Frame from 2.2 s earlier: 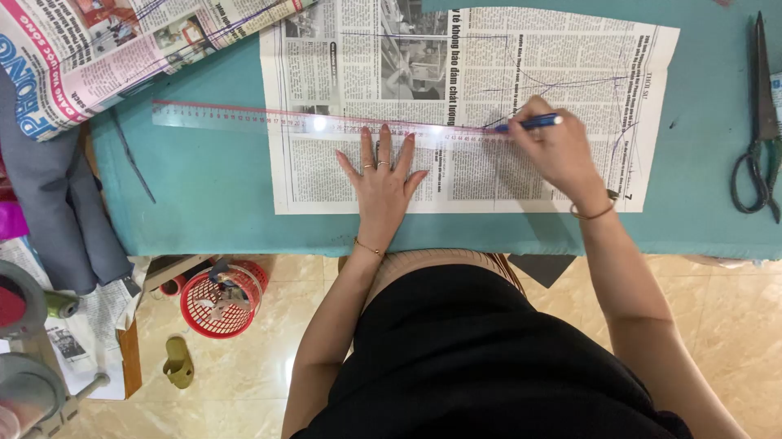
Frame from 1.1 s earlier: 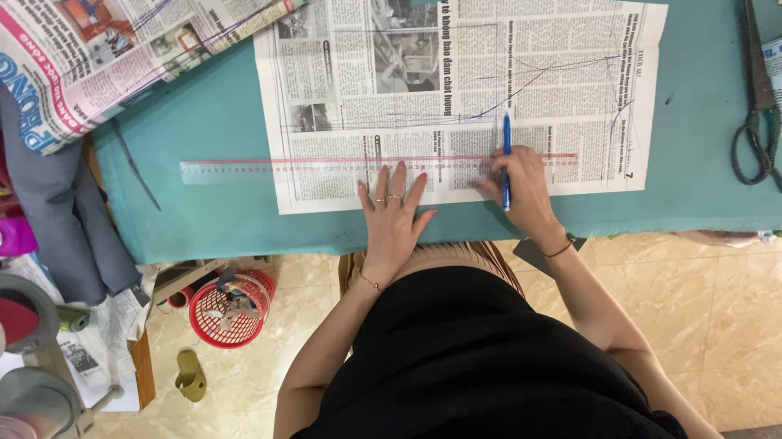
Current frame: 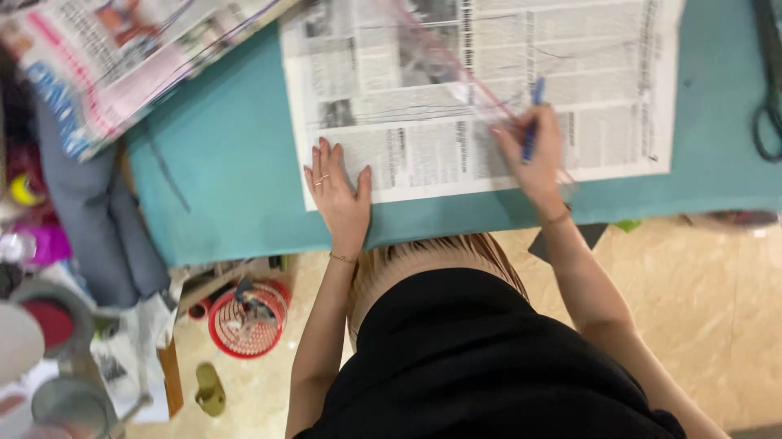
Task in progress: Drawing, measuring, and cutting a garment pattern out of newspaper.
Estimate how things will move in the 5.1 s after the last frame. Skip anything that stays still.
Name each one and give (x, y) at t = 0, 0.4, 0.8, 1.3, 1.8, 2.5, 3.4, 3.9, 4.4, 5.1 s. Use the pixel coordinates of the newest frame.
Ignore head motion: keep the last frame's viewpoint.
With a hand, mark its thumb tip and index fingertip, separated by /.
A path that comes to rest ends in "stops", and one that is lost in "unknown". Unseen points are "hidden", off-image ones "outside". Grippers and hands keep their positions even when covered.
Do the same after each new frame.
clear ruler with red markings: (450, 73) (580, 28) outside outside stops
blue pen: (533, 121) (617, 64) outside outside stops
large dark tailor's scissors: (771, 71) (771, 71) (771, 71) (771, 71) (780, 86) (660, 279) (654, 223) (657, 225) (665, 209) (658, 195)
left hand: (368, 170)/(336, 146) (429, 198)/(405, 155) (513, 199)/(507, 153) (580, 181)/(583, 138) (585, 177)/(593, 146) (589, 174)/(607, 146) (591, 171)/(590, 158) (592, 160)/(589, 157) (592, 152)/(588, 153) (591, 146)/(580, 146)
right hand: (495, 129)/(523, 126) (518, 82)/(545, 85) (693, 90)/(710, 88) (753, 107)/(774, 75) (745, 149)/outside (658, 311)/(619, 283) (637, 251)/(620, 228) (637, 246)/(623, 231) (640, 225)/(615, 219) (632, 212)/(607, 211)

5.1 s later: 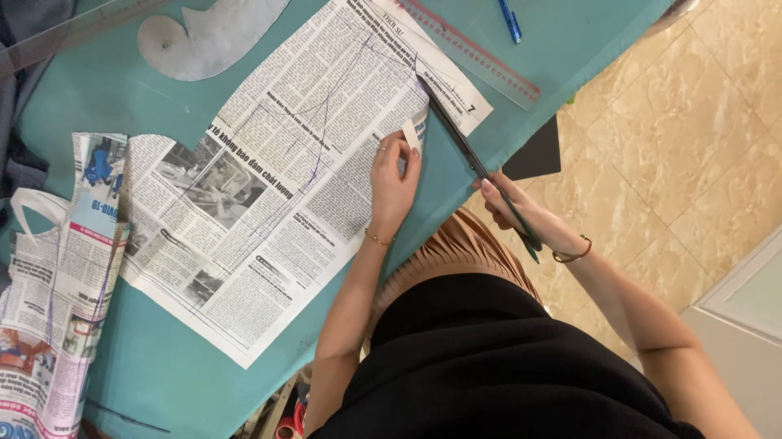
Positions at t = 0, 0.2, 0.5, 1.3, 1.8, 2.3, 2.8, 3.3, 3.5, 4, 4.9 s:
large dark tailor's scissors: (481, 171) (482, 173) (476, 174) (469, 167) (457, 164) (448, 165) (438, 164) (435, 165) (434, 165) (451, 158) (536, 89)
newspaper sheet with drawn pattern lines: (297, 174) (299, 174) (304, 179) (309, 175) (311, 177) (313, 178) (315, 179) (317, 179) (318, 179) (319, 179) (329, 167)
left hand: (415, 152)/(408, 157) (399, 148)/(391, 155) (394, 140)/(386, 147) (403, 155)/(397, 149) (376, 144)/(380, 149) (368, 139)/(374, 142) (364, 138)/(374, 135) (366, 138)/(375, 137) (367, 139)/(375, 138) (368, 136)/(375, 140) (434, 128)/(405, 107)
right hand: (485, 187)/(472, 191) (483, 187)/(471, 192) (472, 182)/(463, 194) (465, 179)/(464, 192) (456, 176)/(444, 191) (447, 172)/(433, 188) (437, 169)/(420, 186) (435, 167)/(416, 183) (433, 167)/(414, 184) (460, 165)/(436, 182) (563, 96)/(529, 103)

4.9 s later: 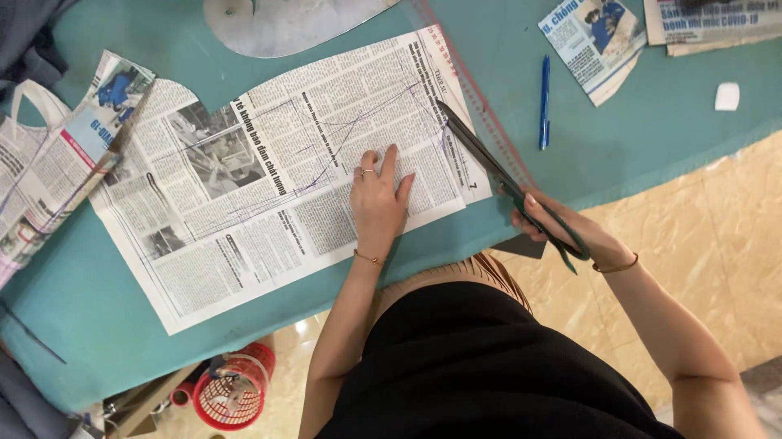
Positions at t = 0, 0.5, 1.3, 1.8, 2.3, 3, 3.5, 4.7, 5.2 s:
large dark tailor's scissors: (508, 184) (513, 188) (511, 181) (503, 173) (500, 167) (491, 157) (496, 149) (581, 52) outside
left hand: (411, 178)/(392, 148) (420, 177)/(399, 146) (423, 179)/(403, 145) (424, 179)/(401, 144) (426, 178)/(402, 143) (428, 179)/(404, 143) (436, 176)/(405, 145) (510, 90)/(465, 72) (517, 77)/(476, 76)
right hand: (526, 200)/(501, 191) (528, 202)/(503, 201) (515, 199)/(503, 193) (506, 190)/(496, 187) (504, 183)/(492, 184) (498, 168)/(483, 179) (507, 162)/(488, 174) (625, 40)/(588, 68) outside/(562, 5)

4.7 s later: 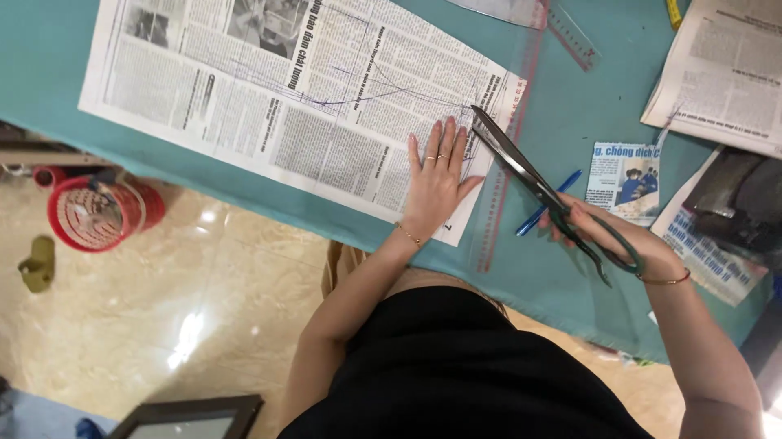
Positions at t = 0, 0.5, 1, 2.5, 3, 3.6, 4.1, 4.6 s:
large dark tailor's scissors: (544, 193) (578, 146) (584, 133) (554, 131) (535, 137) (514, 140) (494, 142) (472, 140)
left hand: (480, 174)/(459, 129) (492, 169)/(464, 140) (476, 160)/(472, 155) (461, 158)/(454, 155) (446, 163)/(437, 156) (416, 167)/(408, 160) (381, 164)/(370, 161) (336, 149)/(322, 152)
right hand: (573, 212)/(541, 209) (604, 158)/(567, 147) (609, 153)/(569, 133) (566, 147)/(544, 131) (546, 147)/(527, 151) (520, 150)/(506, 160) (498, 153)/(487, 165) (472, 152)/(466, 163)

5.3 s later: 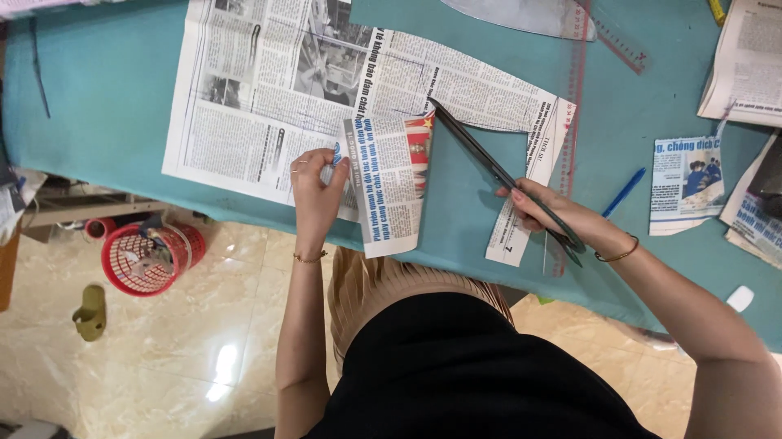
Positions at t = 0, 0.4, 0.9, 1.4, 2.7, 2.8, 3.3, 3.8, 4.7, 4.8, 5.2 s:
large dark tailor's scissors: (507, 182) (495, 190) (474, 196) (457, 200) (425, 183) (425, 183) (417, 177) (416, 177) (518, 159) (531, 146) (555, 88)
newspaper sheet with drawn pattern lines: (362, 117) (369, 113) (374, 121) (372, 120) (365, 117) (365, 116) (364, 118) (368, 118) (390, 128) stops
left hand: (347, 163)/(339, 164) (324, 141)/(316, 142) (315, 126)/(309, 125) (302, 114)/(298, 112) (278, 84)/(274, 88) (277, 84)/(276, 87) (275, 83)/(275, 89) (277, 79)/(277, 85) (464, 221)/(444, 145) (465, 192)/(441, 134) (464, 174)/(444, 130)
right hand: (512, 191)/(497, 200) (498, 200)/(483, 209) (476, 211)/(462, 217) (457, 210)/(442, 216) (419, 192)/(408, 203) (418, 192)/(407, 204) (413, 187)/(401, 199) (414, 185)/(399, 198) (528, 171)/(513, 169) (547, 156)/(533, 156) (571, 99)/(544, 95)

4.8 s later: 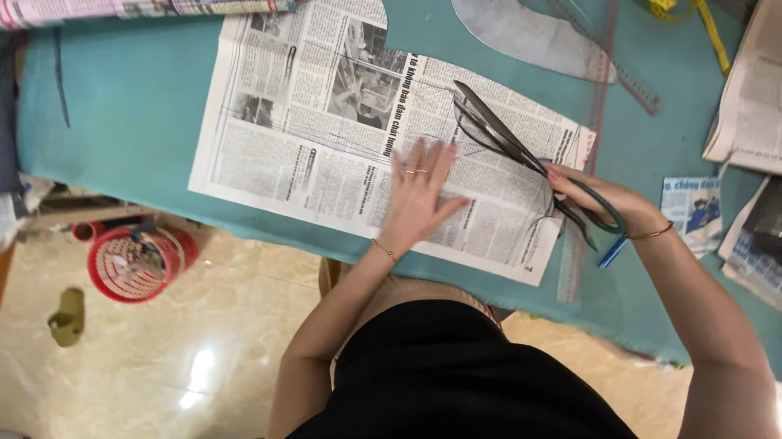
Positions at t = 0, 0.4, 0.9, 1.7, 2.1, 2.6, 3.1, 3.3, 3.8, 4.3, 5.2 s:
large dark tailor's scissors: (535, 163) (562, 110) (546, 99) (534, 94) (517, 87) (480, 73) (470, 65) (466, 62) (441, 52) (416, 44) (395, 37)
left hand: (470, 205)/(451, 146) (470, 186)/(452, 142) (475, 183)/(459, 139) (478, 179)/(460, 136) (479, 178)/(459, 135) (478, 176)/(458, 134) (414, 106)/(386, 69) (335, 58)/(297, 21) (335, 52)/(295, 15) (333, 49)/(286, 15) (336, 48)/(286, 14)
right hand: (552, 174)/(534, 173) (579, 122)/(549, 116) (561, 116)/(534, 103) (542, 116)/(520, 95) (517, 103)/(501, 92) (487, 89)/(477, 85) (477, 81)/(472, 85) (472, 77)/(465, 78) (445, 70)/(439, 62) (420, 62)/(421, 59) (393, 52)/(402, 54)

